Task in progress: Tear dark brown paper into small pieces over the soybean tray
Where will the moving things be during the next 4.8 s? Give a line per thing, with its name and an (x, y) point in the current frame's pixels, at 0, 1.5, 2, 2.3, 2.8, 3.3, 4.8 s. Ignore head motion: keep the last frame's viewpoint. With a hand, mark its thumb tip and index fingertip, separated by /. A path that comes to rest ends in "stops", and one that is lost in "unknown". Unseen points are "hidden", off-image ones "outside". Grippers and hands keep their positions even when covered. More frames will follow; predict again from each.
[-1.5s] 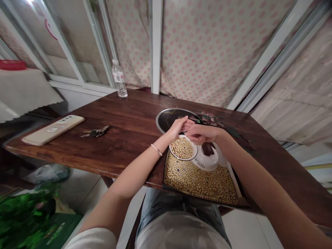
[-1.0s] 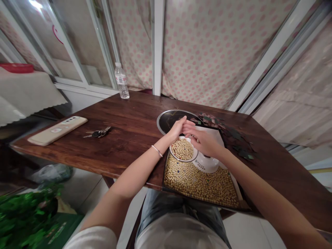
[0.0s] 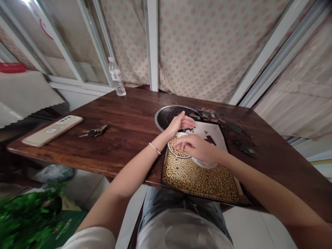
left hand: (184, 112)/(193, 122) (182, 111)/(192, 120) (182, 112)/(192, 120) (182, 111)/(192, 120) (193, 115)/(198, 128) (193, 115)/(199, 130) (205, 179)/(208, 170)
right hand: (186, 147)/(174, 149) (183, 147)/(172, 150) (186, 146)/(174, 152) (194, 147)/(184, 156) (198, 141)/(190, 150) (199, 142)/(195, 151) (210, 178)/(202, 178)

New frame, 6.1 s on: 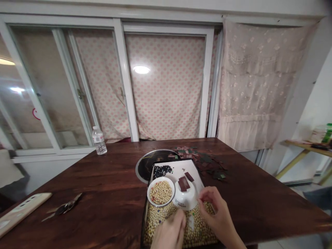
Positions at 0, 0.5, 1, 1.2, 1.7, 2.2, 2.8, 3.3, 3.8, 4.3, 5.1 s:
left hand: (178, 224)/(183, 227) (190, 211)/(190, 192) (192, 213)/(190, 191) (190, 212)/(190, 191) (192, 212)/(191, 191) (193, 213)/(191, 192) (193, 213)/(191, 191) (193, 212)/(191, 191) (193, 213)/(191, 191) (193, 212)/(191, 191) (191, 212)/(190, 194)
right hand: (200, 201)/(200, 197) (189, 178)/(190, 175) (189, 185)/(189, 185) (189, 186)/(189, 186) (188, 184)/(186, 183) (188, 181)/(187, 184) (190, 183)/(188, 185) (191, 183)/(189, 186) (191, 184)/(189, 186) (192, 184)/(190, 186) (173, 187)/(172, 185)

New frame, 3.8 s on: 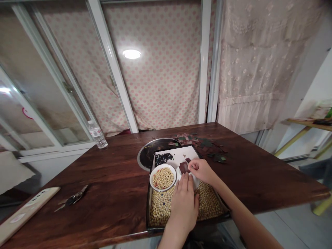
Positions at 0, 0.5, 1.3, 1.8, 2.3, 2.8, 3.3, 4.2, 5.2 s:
left hand: (194, 195)/(191, 176) (194, 195)/(191, 176) (192, 195)/(191, 179) (190, 195)/(191, 176) (190, 196)/(192, 176) (189, 197)/(191, 178) (186, 191)/(188, 175) (193, 194)/(190, 176) (197, 196)/(190, 176)
right hand: (191, 169)/(189, 172) (192, 169)/(190, 172) (172, 174)/(171, 173) (207, 198)/(202, 201) (205, 203)/(204, 203) (192, 168)/(189, 170) (187, 169)/(184, 170) (188, 170)/(187, 172) (189, 171)/(187, 172)

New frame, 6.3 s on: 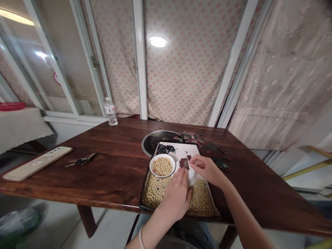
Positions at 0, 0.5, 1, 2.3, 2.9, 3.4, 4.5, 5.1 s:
left hand: (189, 191)/(188, 172) (182, 191)/(187, 172) (182, 192)/(187, 173) (181, 192)/(188, 173) (182, 195)/(187, 173) (186, 193)/(188, 173) stops
right hand: (192, 168)/(190, 167) (198, 187)/(196, 191) (189, 167)/(186, 169) (190, 190)/(190, 192) (195, 208)/(192, 209) (189, 166)/(193, 166) (192, 160)/(196, 162) (185, 152)/(183, 154)

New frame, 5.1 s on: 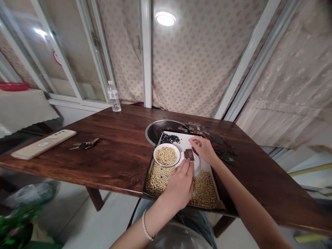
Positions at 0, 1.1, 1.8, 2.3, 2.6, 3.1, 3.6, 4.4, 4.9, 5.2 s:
left hand: (191, 181)/(194, 163) (189, 177)/(194, 162) (187, 177)/(194, 162) (186, 167)/(192, 159) (186, 166)/(189, 162) (185, 170)/(189, 156) (186, 171)/(189, 160) (181, 176)/(188, 160) (183, 171)/(188, 163) (184, 170)/(189, 163)
right hand: (190, 141)/(188, 143) (219, 134)/(219, 132) (207, 155)/(202, 156) (199, 185)/(196, 185) (201, 180)/(197, 183) (196, 161)/(195, 162) (191, 155)/(189, 156) (185, 145)/(183, 145) (198, 178)/(193, 177) (190, 183)/(187, 185)

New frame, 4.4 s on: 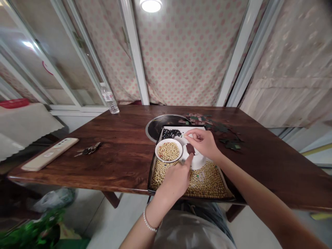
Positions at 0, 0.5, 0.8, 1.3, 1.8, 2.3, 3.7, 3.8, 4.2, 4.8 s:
left hand: (185, 171)/(191, 154) (186, 166)/(191, 157) (187, 165)/(192, 156) (187, 164)/(193, 154) (186, 165)/(193, 153) (186, 165)/(192, 155) stops
right hand: (185, 139)/(184, 139) (202, 172)/(197, 171) (195, 177)/(192, 179) (195, 176)/(194, 178) (198, 176)/(196, 179) (198, 174)/(195, 176) (196, 146)/(194, 148) (196, 144)/(195, 145) (194, 147)/(193, 149) (194, 146)/(193, 147)

